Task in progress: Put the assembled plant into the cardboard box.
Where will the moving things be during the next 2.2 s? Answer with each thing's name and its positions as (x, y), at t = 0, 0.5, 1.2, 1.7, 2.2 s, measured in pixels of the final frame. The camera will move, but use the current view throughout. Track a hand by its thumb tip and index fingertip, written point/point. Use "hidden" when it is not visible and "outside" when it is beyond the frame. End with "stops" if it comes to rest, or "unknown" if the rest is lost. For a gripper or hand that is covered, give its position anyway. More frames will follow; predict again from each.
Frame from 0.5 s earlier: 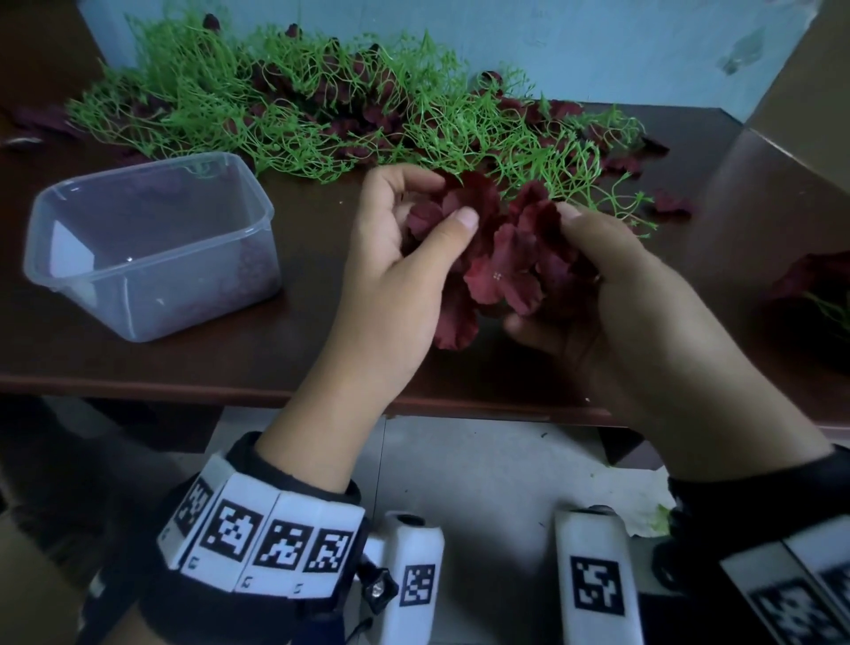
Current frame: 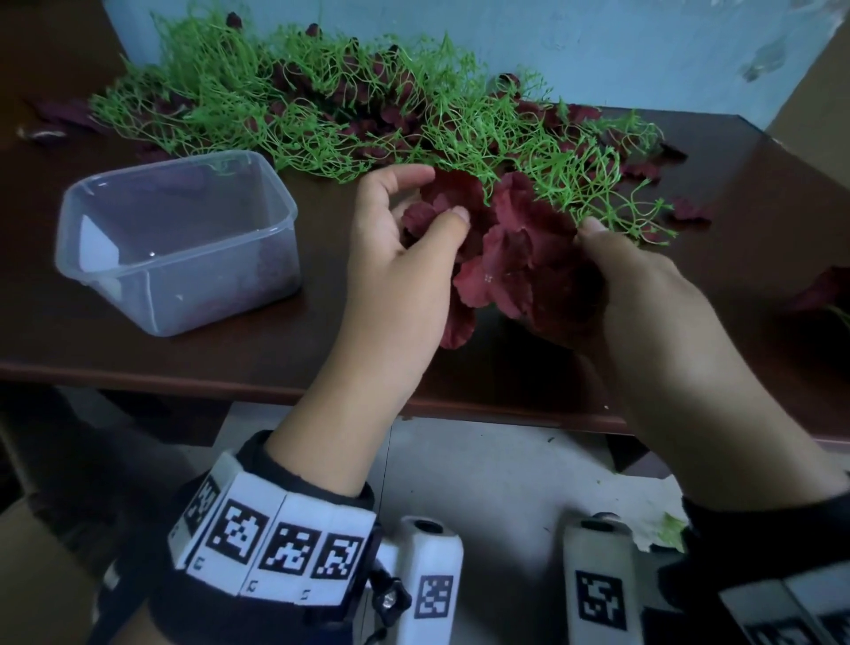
dark red artificial flower cluster: (505, 254) (452, 241) (39, 265) outside outside
left hand: (463, 212)/(439, 173) (411, 198)/(366, 144) outside unknown
right hand: (578, 210)/(530, 226) (513, 198)/(480, 199) (102, 182)/(7, 146) outside outside

